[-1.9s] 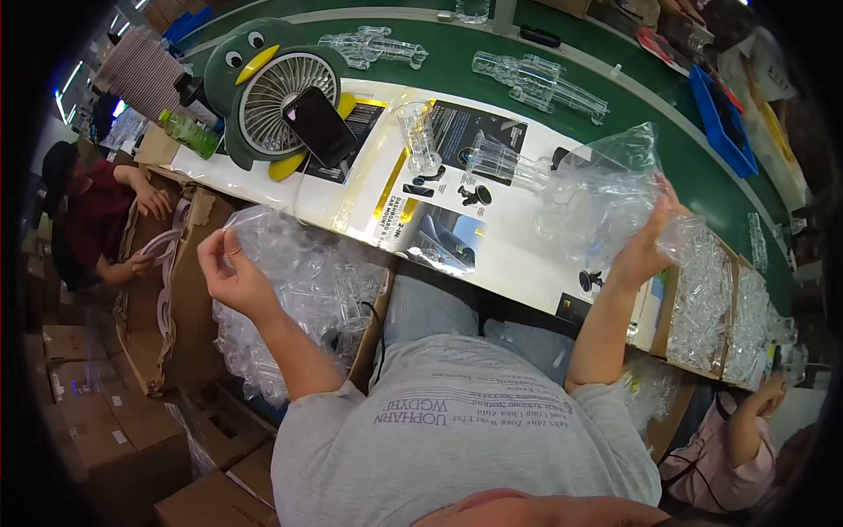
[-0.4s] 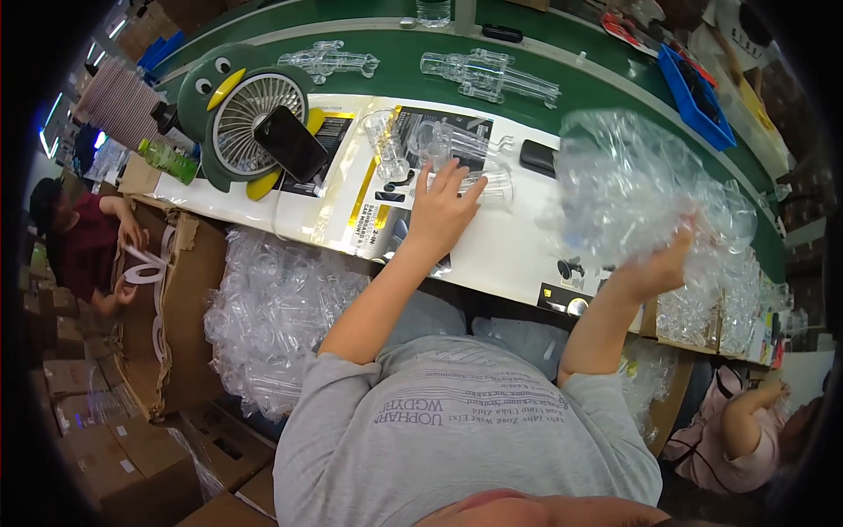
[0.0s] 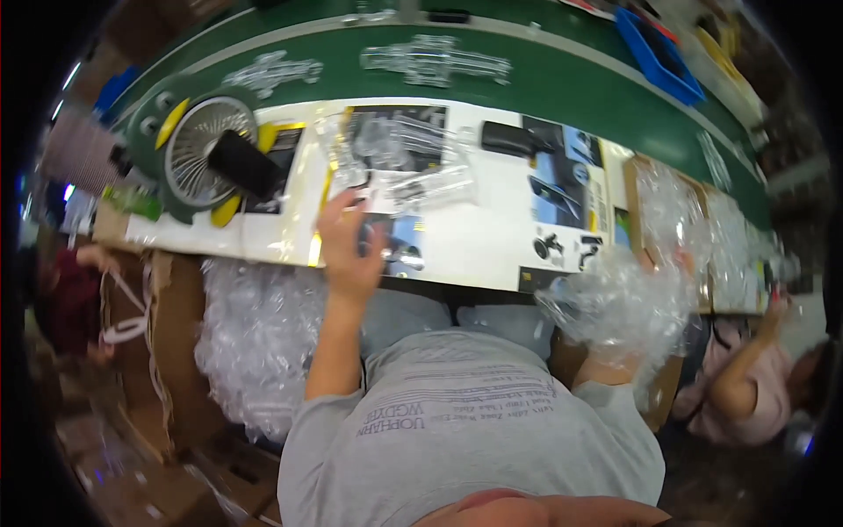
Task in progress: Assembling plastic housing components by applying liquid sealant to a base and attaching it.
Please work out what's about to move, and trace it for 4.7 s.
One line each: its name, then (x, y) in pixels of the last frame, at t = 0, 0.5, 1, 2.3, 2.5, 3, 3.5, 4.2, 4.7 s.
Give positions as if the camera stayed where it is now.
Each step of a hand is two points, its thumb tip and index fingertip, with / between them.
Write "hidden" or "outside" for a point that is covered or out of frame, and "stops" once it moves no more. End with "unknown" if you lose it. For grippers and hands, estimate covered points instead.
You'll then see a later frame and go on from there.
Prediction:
clear plastic leg base with round rim: hidden hidden hidden (487, 220) (511, 233) (497, 274) (497, 274) (497, 274) (483, 232)
clear plastic bag: (616, 303) (634, 354) hidden hidden hidden hidden hidden hidden hidden
clear plastic bag: hidden hidden hidden (477, 224) (531, 230) (655, 198) (649, 266) (571, 292) (587, 279)
clear plastic bag: hidden hidden hidden hidden hidden hidden (249, 301) (516, 192) (525, 187)
left hand: (374, 225)/(364, 201) (215, 269)/(201, 261) (259, 327)/(247, 319) (390, 229)/(375, 221) (313, 239)/(311, 233) (279, 305)/(272, 295) (236, 311)/(225, 309) (444, 236)/(416, 181) (457, 269)/(477, 257)
right hand: (648, 270)/(646, 252) (628, 337)/(650, 333) (589, 312)/(604, 292) (529, 228)/(534, 233) (583, 210)/(578, 224) (679, 194)/(672, 193) (692, 222)/(694, 222) (574, 216)/(576, 207) (592, 193)/(591, 192)

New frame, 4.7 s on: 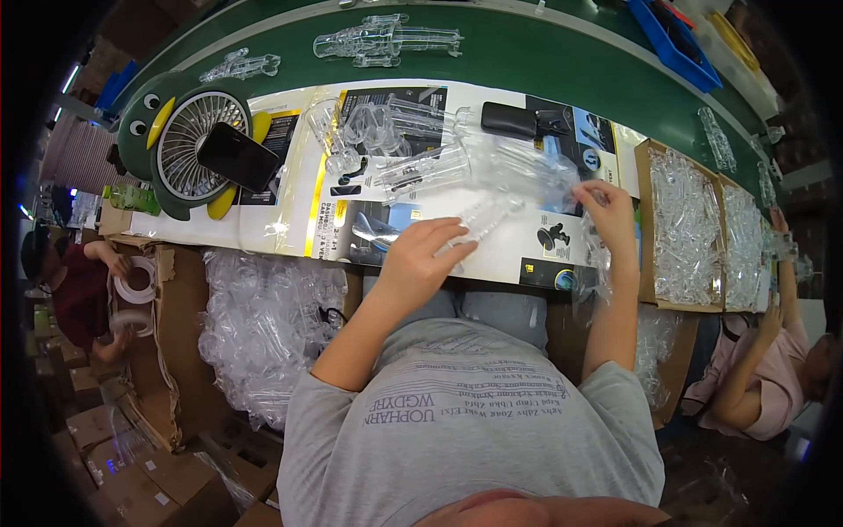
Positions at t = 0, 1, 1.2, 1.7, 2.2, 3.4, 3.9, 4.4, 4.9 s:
clear plastic leg base with round rim: hidden hidden hidden hidden hidden (418, 243) (437, 246) (428, 234) (426, 231)
clear plastic leg base with round rim: (479, 221) (481, 189) (490, 191) (474, 195) stops
clear plastic leg base with round rim: (520, 169) (597, 209) (583, 204) (554, 194) stops
clear plastic bag: (591, 270) (666, 250) (671, 277) (635, 206) (678, 260) hidden hidden hidden hidden
clear plastic bag: (527, 171) (640, 203) (668, 235) (625, 158) (681, 208) hidden hidden hidden hidden
clear plastic bag: hidden hidden hidden hidden (255, 285) (426, 242) (433, 242) (429, 227) (458, 229)
left hand: (452, 260)/(473, 248) (445, 228)/(472, 202) (445, 235)/(469, 203) (300, 264)/(301, 248) (269, 295)/(250, 294) (349, 254)/(363, 234) (345, 272)/(346, 247) (357, 278)/(344, 232) (332, 254)/(340, 248)
right hand: (598, 178)/(597, 177) (735, 182)/(732, 173) (728, 221)/(740, 219) (630, 133)/(648, 110) (746, 198)/(750, 191) (467, 283)/(483, 261) (485, 266)/(508, 247) (476, 267)/(507, 243) (570, 265)/(570, 259)

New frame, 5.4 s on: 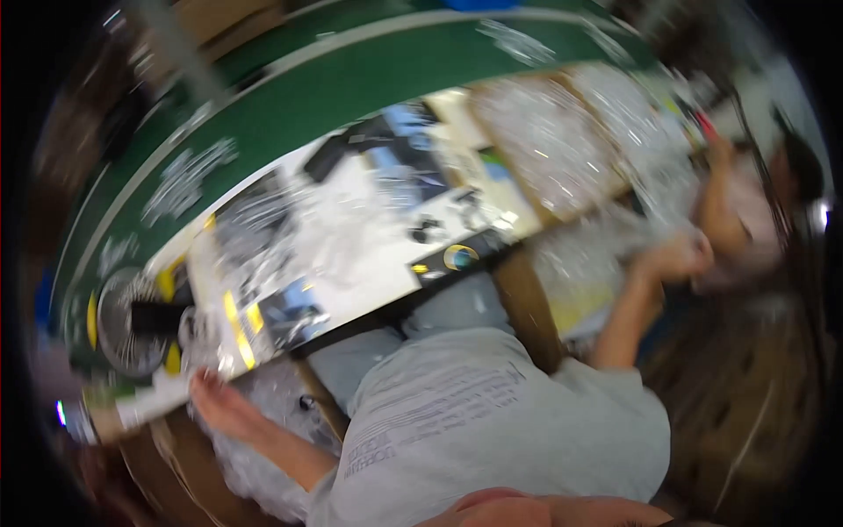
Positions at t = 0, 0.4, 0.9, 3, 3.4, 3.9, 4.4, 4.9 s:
black squeeze bottle of sealant: (327, 157) (327, 157) (327, 157) (327, 157) (332, 166) (400, 32) (446, 44) (452, 61)
clear plastic leg base with round rim: (200, 343) (215, 313) (217, 334) (223, 447) (203, 342) (279, 122) (296, 127) (327, 131)
clear plastic bag: (659, 204) (585, 245) hidden hidden hidden hidden hidden hidden
left hand: (196, 386)/(194, 371) (200, 354)/(203, 340) (205, 373)/(205, 361) (210, 468)/(196, 432) (210, 350)/(198, 312) (300, 141)/(284, 106) (322, 144)/(284, 104) (342, 150)/(325, 113)
right hand: (680, 233)/(690, 231) (552, 289)/(565, 270) (520, 282)/(527, 273) (214, 275)/(198, 276) (349, 158)/(326, 152) (399, 5)/outside (516, 7)/(461, 6) (516, 14)/(473, 19)

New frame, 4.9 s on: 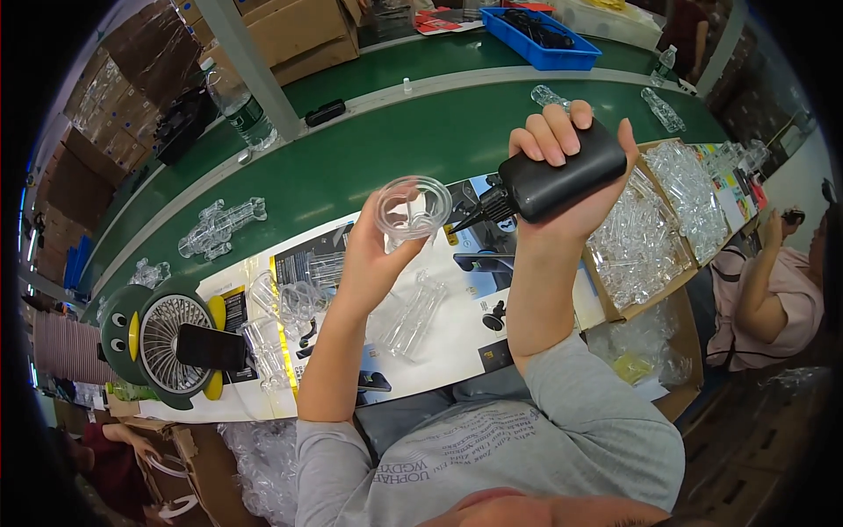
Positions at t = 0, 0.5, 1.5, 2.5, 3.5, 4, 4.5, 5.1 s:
black squeeze bottle of sealant: (560, 171) (560, 188) (568, 186) stops
clear plastic leg base with round rim: (411, 211) (405, 227) (412, 236) (410, 236) (407, 234) (411, 237) (411, 245) (414, 266)
left hand: (425, 235)/(409, 189) (430, 232)/(408, 192) (430, 238)/(415, 197) (420, 256)/(390, 206) (396, 242)/(385, 195) (397, 245)/(388, 198) (395, 248)/(395, 203) (398, 261)/(412, 226)
right hand: (627, 125)/(589, 128) (633, 137)/(597, 146) (637, 137)/(602, 146) (639, 138)/(607, 147) (640, 139)/(614, 152) (638, 139)/(612, 152) (637, 138)/(612, 153) (630, 131)/(606, 150)

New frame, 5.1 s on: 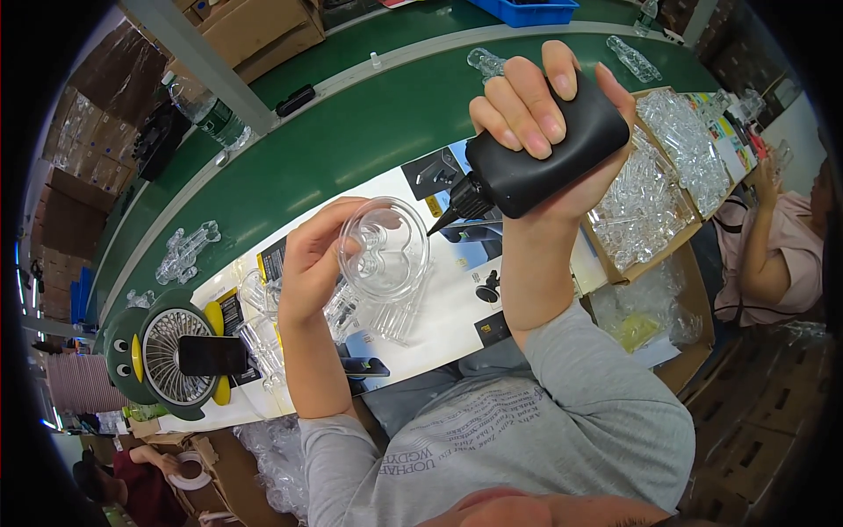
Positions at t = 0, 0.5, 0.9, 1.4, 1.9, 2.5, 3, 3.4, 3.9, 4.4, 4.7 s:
black squeeze bottle of sealant: (545, 145) (519, 148) (516, 149) (525, 160) (531, 194) (515, 200) (515, 183) (521, 140) (432, 178) (381, 204) (381, 204)
clear plastic leg base with round rim: (383, 250) (384, 288) (391, 303) (399, 309) (409, 314) (410, 310) (415, 302) (376, 257) (270, 245) (278, 205) (311, 172)
left hand: (364, 248)/(377, 208) (365, 277)/(393, 247) (373, 288)/(402, 261) (390, 296)/(412, 270) (404, 297)/(421, 279) (407, 297)/(419, 278) (406, 300)/(415, 266) (356, 250)/(372, 225) (243, 246)/(255, 207) (246, 210)/(238, 179) (292, 212)/(251, 182)
right hand: (608, 73)/(578, 95) (561, 56)/(540, 89) (547, 52)/(538, 89) (565, 58)/(553, 103) (600, 79)/(552, 148) (579, 82)/(527, 161) (575, 73)/(531, 133) (615, 91)/(546, 90) (386, 218)/(392, 209) (382, 74)/(363, 104) (313, 210)/(302, 143)

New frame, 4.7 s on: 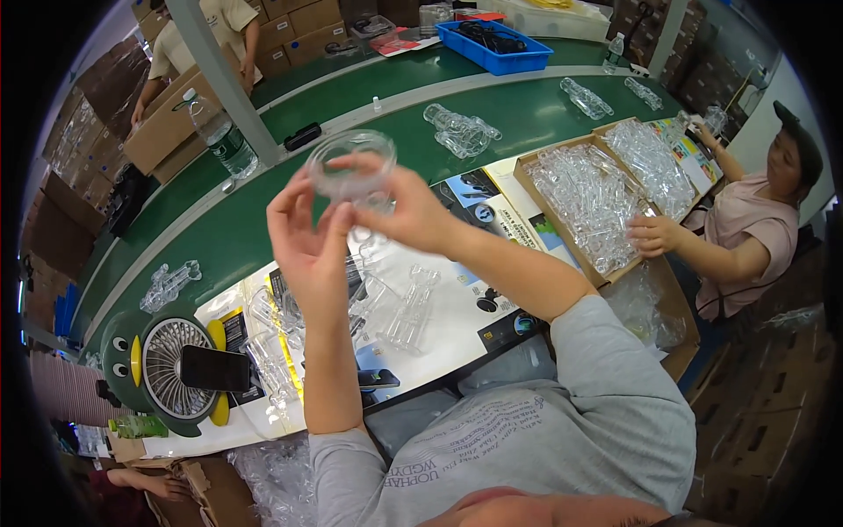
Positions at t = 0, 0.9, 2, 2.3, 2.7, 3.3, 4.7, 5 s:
clear plastic robot-shaped housing: (462, 130) (462, 130) (182, 311) (200, 305) (202, 301) (196, 293) (222, 317) (231, 329)
clear plastic leg base with round rim: (354, 178) (421, 131) (338, 282) (365, 303) (362, 304) (354, 286) hidden hidden
left hand: (340, 205)/(305, 177) (293, 203)/(277, 169) (132, 360)/(126, 295) (140, 365)/(133, 289) (144, 362)/(141, 282) (148, 377)/(140, 288) (171, 369)/(142, 259) (196, 420)/(140, 299)
right hand: (350, 212)/(341, 157) (413, 110)/(407, 122) (353, 317)/(331, 284) (343, 316)/(333, 301) (341, 321)/(343, 309) (345, 322)/(336, 287) (370, 279)/(355, 235) (369, 288)/(349, 249)

